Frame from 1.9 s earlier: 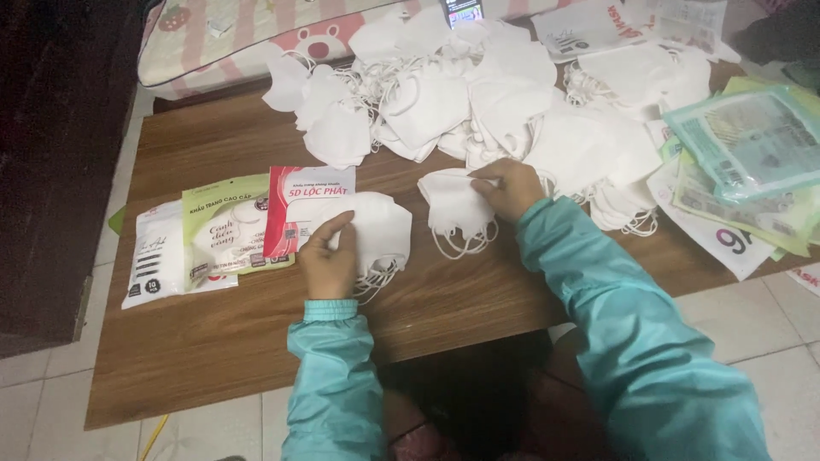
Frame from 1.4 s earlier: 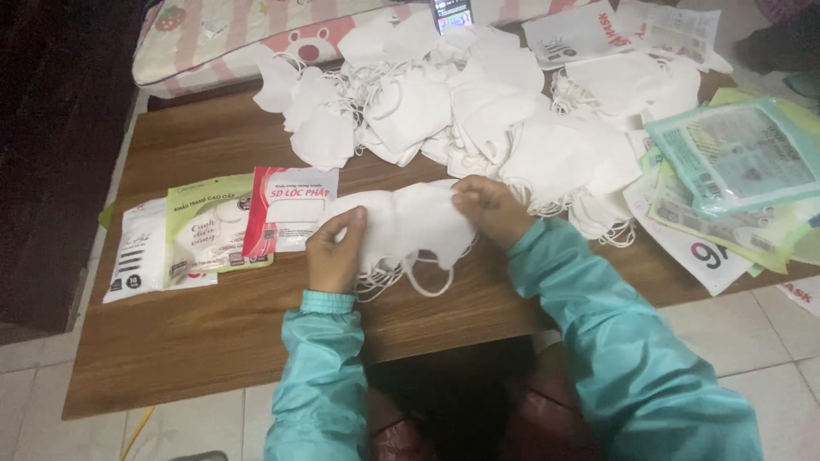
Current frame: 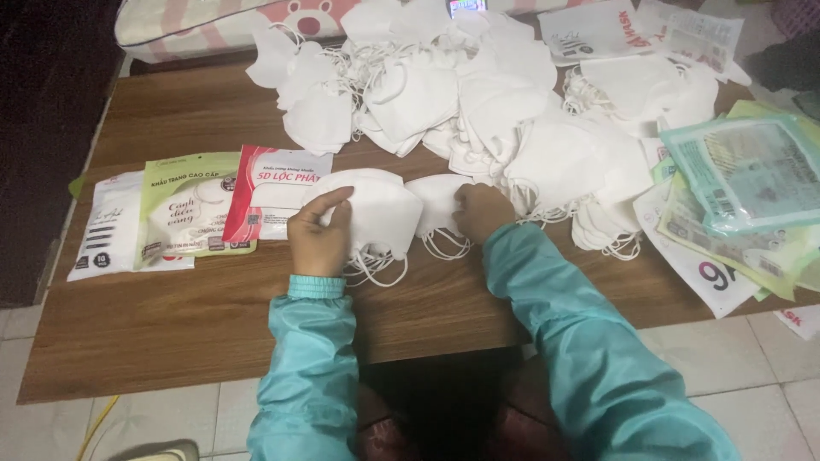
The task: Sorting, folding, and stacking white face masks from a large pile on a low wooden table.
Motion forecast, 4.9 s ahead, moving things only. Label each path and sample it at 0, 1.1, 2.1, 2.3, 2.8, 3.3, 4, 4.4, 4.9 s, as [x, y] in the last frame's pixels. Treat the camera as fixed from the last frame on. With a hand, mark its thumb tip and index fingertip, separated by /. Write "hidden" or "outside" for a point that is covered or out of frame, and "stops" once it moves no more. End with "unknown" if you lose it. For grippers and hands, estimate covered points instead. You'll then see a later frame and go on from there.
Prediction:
stack of white face masks: [372, 220] [374, 219] [368, 217] [375, 221] [371, 220] [375, 225] [397, 221] [410, 216] [419, 226]
white face mask: [442, 201] [383, 209] hidden hidden hidden hidden hidden hidden hidden
white face mask: hidden [434, 192] [432, 169] [385, 207] [374, 207] hidden hidden hidden hidden
white face mask: hidden hidden [439, 202] [439, 202] [437, 208] [423, 185] hidden hidden hidden
left hand: [346, 207]/[350, 190] [351, 202]/[345, 196] [342, 196]/[339, 187] [362, 186]/[351, 191] [341, 207]/[334, 182] [345, 195]/[342, 195] [366, 212]/[355, 198] [361, 190]/[363, 203] [354, 178]/[381, 191]
right hand: [460, 214]/[460, 198] [443, 209]/[438, 196] [458, 186]/[454, 176] [419, 221]/[417, 214] [448, 230]/[443, 207] [440, 200]/[440, 188] [418, 244]/[437, 161] [426, 233]/[433, 198] [421, 237]/[430, 207]

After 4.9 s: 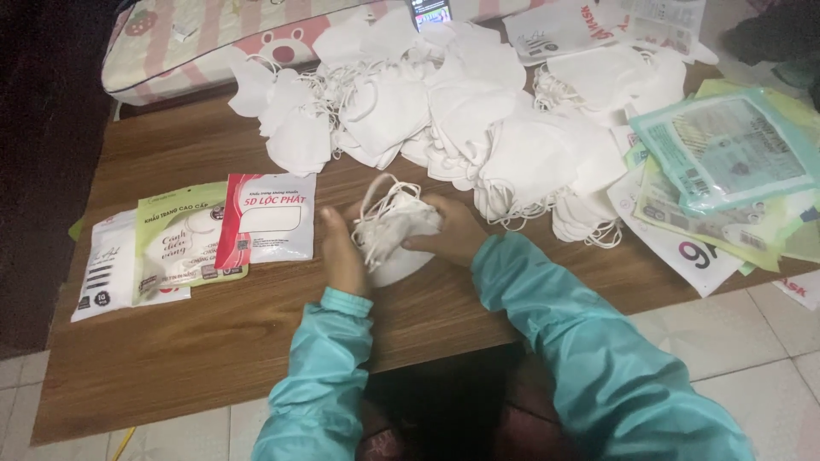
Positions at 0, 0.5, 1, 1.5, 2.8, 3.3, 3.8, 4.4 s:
left hand: [325, 193]/[358, 202] [321, 211]/[354, 195] [409, 241]/[393, 211] [376, 214]/[373, 215] [353, 204]/[371, 207] stops
right hand: [401, 243]/[409, 213] [393, 250]/[401, 219] [402, 246]/[406, 199] [426, 193]/[423, 157] [419, 223]/[410, 199] [415, 251]/[399, 195] [413, 220]/[409, 170] [426, 202]/[410, 198]

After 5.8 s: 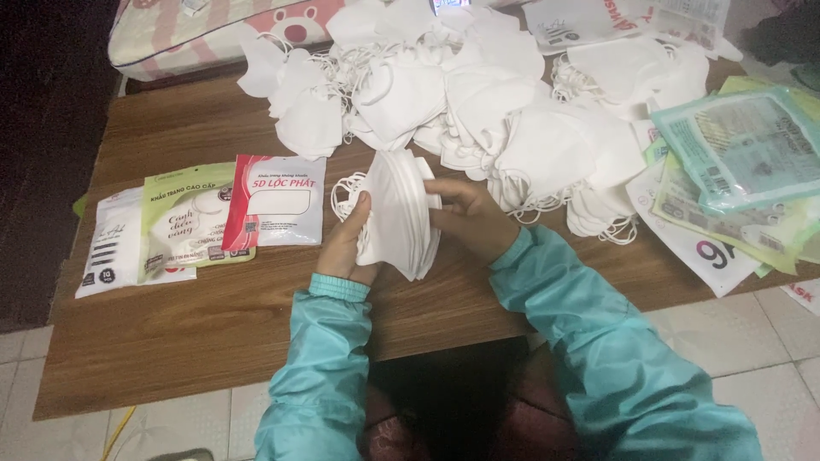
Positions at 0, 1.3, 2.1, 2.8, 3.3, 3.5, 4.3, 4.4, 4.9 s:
right hand: [433, 217]/[422, 186] [432, 203]/[419, 186] [424, 201]/[429, 146] [425, 205]/[423, 170] [431, 203]/[425, 185] [432, 201]/[424, 181] [426, 212]/[425, 162] [424, 214]/[424, 162] [428, 206]/[421, 185]

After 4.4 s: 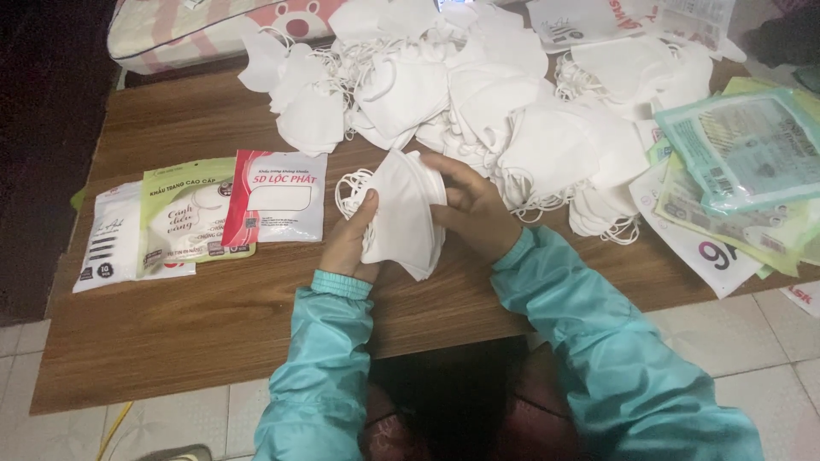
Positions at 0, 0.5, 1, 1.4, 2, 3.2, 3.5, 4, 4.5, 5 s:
stack of white face masks: [404, 213] [404, 213] [422, 199] [566, 80] [400, 186] [305, 170] [278, 163] [376, 173] [500, 182] [458, 215]
teal mask pouch: [741, 150] [741, 150] [741, 150] [741, 150] [741, 150] [759, 101] [525, 174] [419, 267] [408, 244] [380, 243]
left hand: [369, 196]/[383, 197] [372, 194]/[385, 197] [358, 174]/[385, 180] [391, 201]/[386, 194] [389, 196]/[374, 179] [297, 199]/[301, 186] [270, 187]/[268, 189] [360, 177]/[346, 178] [483, 245]/[445, 214] [441, 244]/[436, 245]
right hand: [426, 213]/[427, 159] [430, 204]/[423, 182] [440, 202]/[453, 143] [566, 122]/[594, 96] [434, 205]/[448, 169] [734, 155]/[746, 140] [477, 196]/[470, 172] [413, 235]/[405, 212] [511, 179]/[522, 161] [469, 211]/[474, 185]

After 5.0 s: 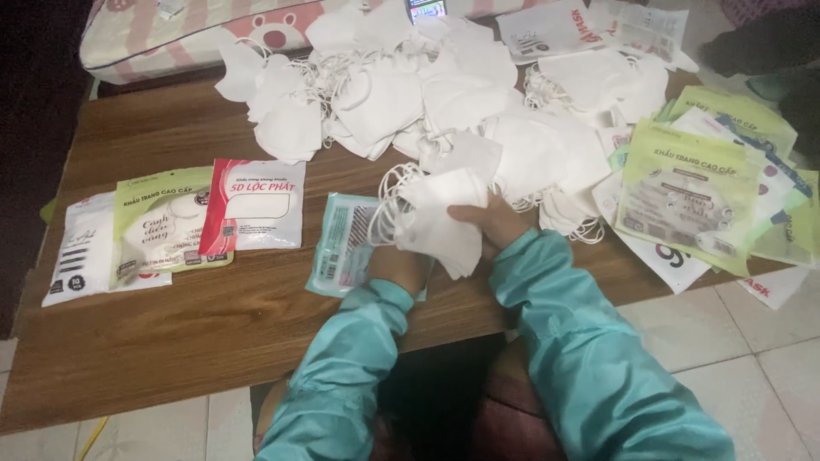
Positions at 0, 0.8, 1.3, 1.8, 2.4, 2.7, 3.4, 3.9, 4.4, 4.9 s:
stack of white face masks: [438, 218] [440, 223] [440, 217] [425, 218] [432, 249] [413, 238] hidden hidden hidden hidden
teal mask pouch: [361, 246] [352, 221] [374, 212] [431, 213] [434, 237] [408, 229] [110, 231] stops
white face mask: [464, 156] [464, 156] [464, 156] [464, 156] [464, 156] [464, 156] [464, 156] [464, 156] [458, 161] [421, 222]
left hand: [421, 246]/[417, 247] [402, 221]/[399, 212] [413, 224]/[414, 217] [472, 253]/[466, 231] [405, 239]/[391, 218] [373, 236]/[364, 216] [135, 284]/[138, 251] [368, 231]/[348, 194] [399, 235]/[394, 207] [386, 209]/[396, 201]
right hand: [448, 213]/[453, 189] [442, 222]/[446, 210] [429, 213]/[444, 202] [456, 220]/[469, 225] [439, 232]/[438, 229] [444, 228]/[438, 222] [429, 257]/[426, 242] [472, 216]/[455, 194] [471, 189]/[465, 179] [441, 215]/[436, 204]

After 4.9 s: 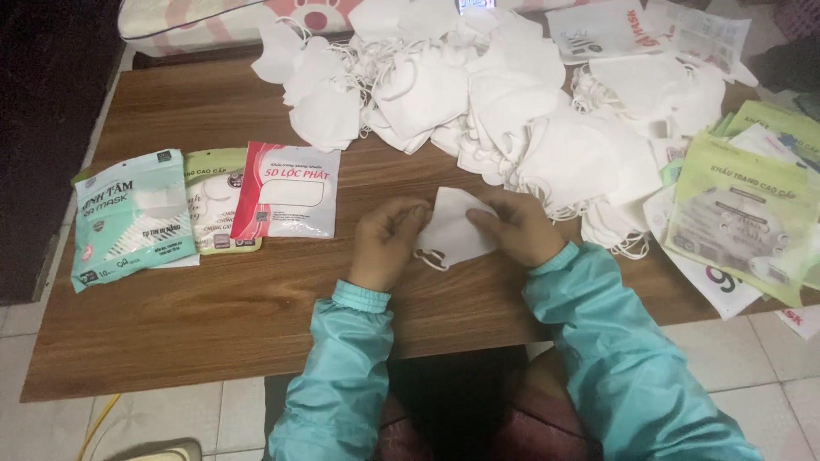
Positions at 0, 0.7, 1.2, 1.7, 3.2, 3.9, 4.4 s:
white face mask: [455, 227] [447, 231] [436, 224] hidden hidden hidden hidden
white face mask: hidden [575, 151] [518, 180] [458, 236] [411, 216] hidden hidden
white face mask: hidden hidden hidden hidden [472, 209] [442, 228] [434, 223]
left hand: [418, 210]/[428, 202] [410, 204]/[424, 202] [403, 203]/[415, 198] [408, 205]/[420, 202] [393, 198]/[398, 194] [403, 202]/[407, 194] [399, 198]/[405, 191]
right hand: [473, 218]/[468, 206] [580, 171]/[610, 142] [556, 171]/[555, 156] [490, 213]/[484, 203] [497, 199]/[499, 188] [470, 205]/[473, 196] [573, 167]/[606, 137]

